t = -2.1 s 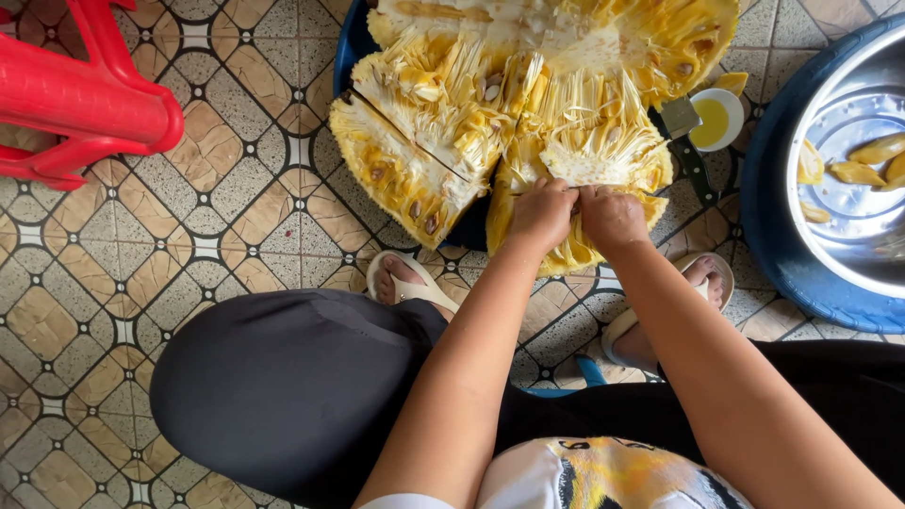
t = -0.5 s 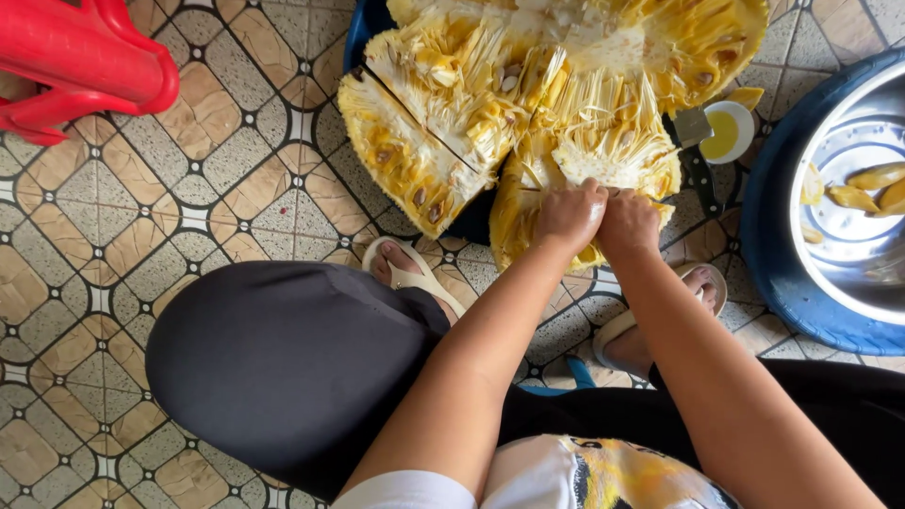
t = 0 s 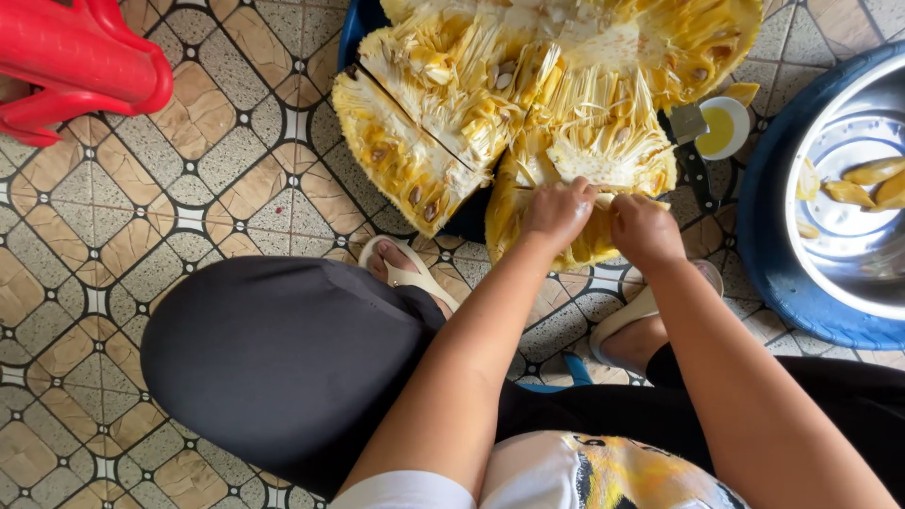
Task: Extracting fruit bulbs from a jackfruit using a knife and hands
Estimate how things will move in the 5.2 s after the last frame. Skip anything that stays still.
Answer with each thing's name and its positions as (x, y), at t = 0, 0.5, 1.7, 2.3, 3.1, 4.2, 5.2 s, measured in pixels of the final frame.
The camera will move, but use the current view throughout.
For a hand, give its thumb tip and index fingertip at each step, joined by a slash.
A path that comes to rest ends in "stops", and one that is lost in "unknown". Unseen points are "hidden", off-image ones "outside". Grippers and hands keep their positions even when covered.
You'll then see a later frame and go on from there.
ragged yellow jackfruit bulb: hidden hidden hidden (601, 265) (754, 201) (819, 231) (819, 231)
left hand: (584, 203)/(580, 203) (584, 208)/(583, 200) (582, 211)/(584, 197) (578, 202)/(582, 202) (575, 203)/(586, 189) (587, 223)/(592, 204) (593, 230)/(592, 205)
right hand: (609, 215)/(617, 216) (575, 245)/(585, 228) (591, 256)/(593, 255) (612, 273)/(608, 275) (772, 200)/(752, 185) (599, 239)/(618, 218) (627, 238)/(630, 221)

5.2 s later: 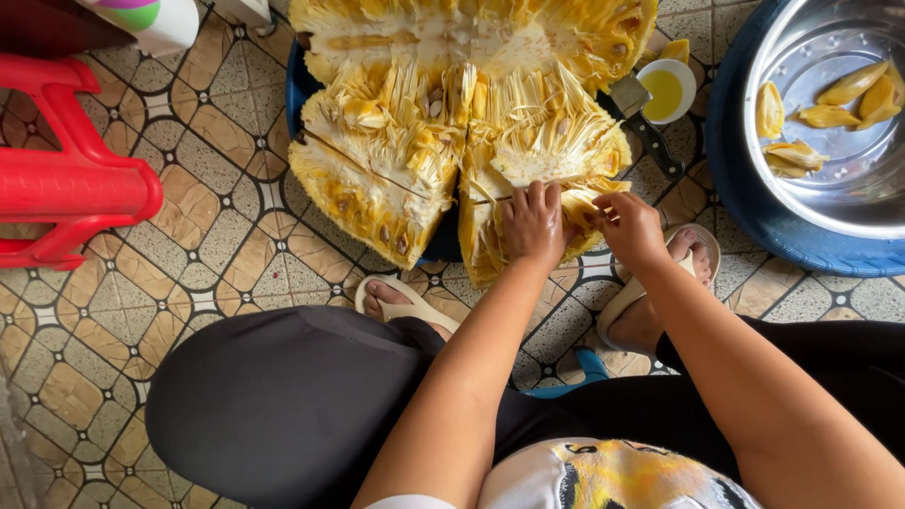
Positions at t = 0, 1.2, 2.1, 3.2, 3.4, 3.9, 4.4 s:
right hand: (600, 219)/(597, 201) (564, 211)/(573, 205) (567, 205)/(571, 205) (556, 207)/(569, 201) (557, 209)/(568, 202) (563, 207)/(569, 200) (644, 153)/(653, 128)

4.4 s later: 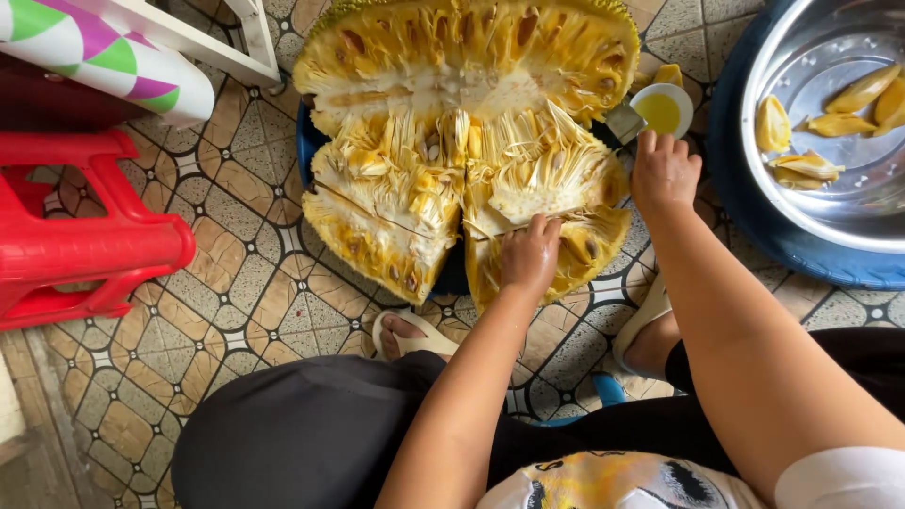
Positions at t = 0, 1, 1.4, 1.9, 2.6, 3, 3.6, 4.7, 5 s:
black-handled kitchen knife: (625, 124) (644, 114) (698, 157) (625, 316) (598, 319) (577, 318) (567, 331) (586, 368) (549, 210)
left hand: (558, 240)/(556, 229) (551, 236)/(551, 221) (542, 231)/(548, 225) (528, 223)/(528, 214) (522, 244)/(535, 240) (519, 244)/(523, 247) (525, 242)/(515, 223) (461, 185)/(451, 189) (423, 244)/(424, 240)
right hand: (645, 168)/(650, 144) (675, 159)/(675, 134) (746, 199)/(760, 181) (646, 339)/(641, 352) (619, 336)/(612, 296) (588, 324)/(592, 292) (576, 340)/(584, 311) (604, 378)/(593, 333) (586, 250)/(607, 218)

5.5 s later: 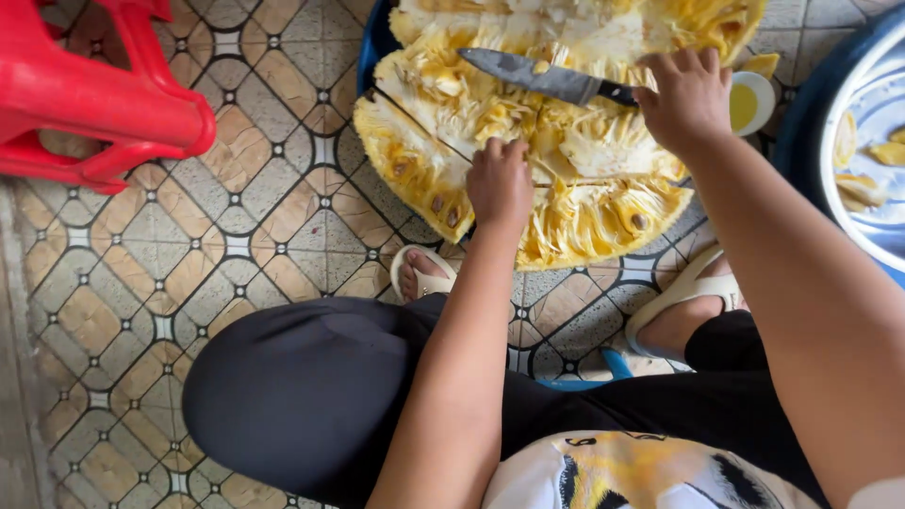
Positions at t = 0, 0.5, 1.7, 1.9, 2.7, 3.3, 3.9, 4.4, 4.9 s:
long yellow jackfruit bulb: hidden hidden hidden hidden hidden hidden (694, 202) (835, 147) (849, 163)
left hand: (525, 166)/(522, 152) (606, 202)/(609, 200) (630, 222)/(628, 208) (649, 214)/(644, 199) (639, 224)/(644, 228) (632, 234)/(632, 231) (616, 232)/(609, 226) (676, 173)/(664, 152) (675, 198)/(676, 188)
right hand: (641, 97)/(643, 76) (623, 222)/(624, 190) (632, 202)/(638, 181) (653, 212)/(651, 185) (801, 196)/(802, 179) (653, 211)/(649, 207) (662, 202)/(666, 191) (836, 161)/(852, 146) (841, 169)/(870, 173)

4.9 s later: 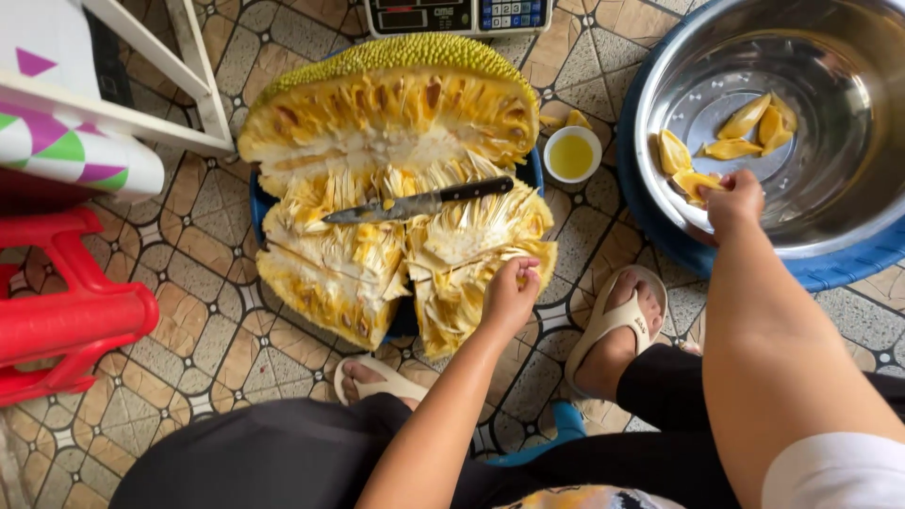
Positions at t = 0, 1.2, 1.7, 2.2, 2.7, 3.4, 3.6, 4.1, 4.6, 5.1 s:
ragged yellow jackfruit bulb: hidden hidden hidden hidden hidden (706, 173) (671, 98) (465, 189) (461, 174) (723, 162)
long yellow jackfruit bulb: (699, 185) (754, 185) stops
left hand: (535, 278)/(536, 267) (525, 282)/(529, 272) (529, 274)/(533, 266) (523, 270)/(528, 262) (525, 270)/(530, 262) (535, 255)/(535, 240) (520, 196)/(530, 194) (438, 176)/(464, 182) (453, 185)/(453, 163) (485, 232)/(485, 226)
right hand: (700, 188)/(723, 186) (674, 177)/(673, 167) (654, 165)/(645, 159) (712, 174)/(696, 170) (705, 185)/(702, 187) (713, 158)/(710, 163) (668, 104)/(674, 104) (472, 194)/(461, 183) (467, 192)/(459, 175) (705, 161)/(715, 165)

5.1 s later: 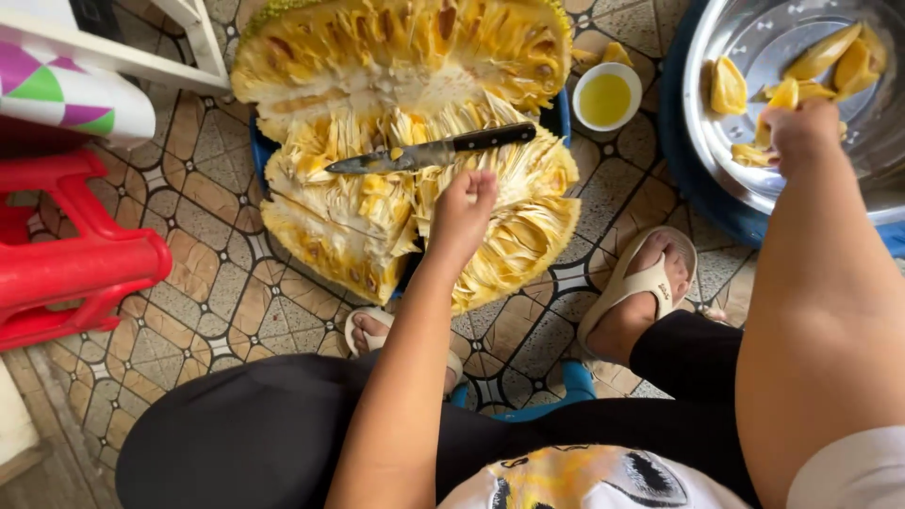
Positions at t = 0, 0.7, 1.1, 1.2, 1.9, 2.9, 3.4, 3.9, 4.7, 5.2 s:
ragged yellow jackfruit bulb: (779, 105) (753, 122) stops
left hand: (495, 188)/(496, 182) (514, 244)/(513, 219) (521, 239)/(520, 224) (521, 240)/(525, 226) (519, 254)/(520, 234) (506, 248)/(522, 231) (521, 246)/(525, 226) (532, 247)/(526, 226) (549, 242)/(549, 243) (528, 247)/(529, 237)
right hand: (758, 103)/(769, 108) (528, 221)/(523, 207) (570, 222)/(570, 214) (575, 221)/(565, 207) (541, 240)/(536, 224) (554, 230)/(557, 229) (563, 243)/(559, 240) (582, 224)/(586, 201) (552, 232)/(548, 225) (519, 242)/(521, 227)

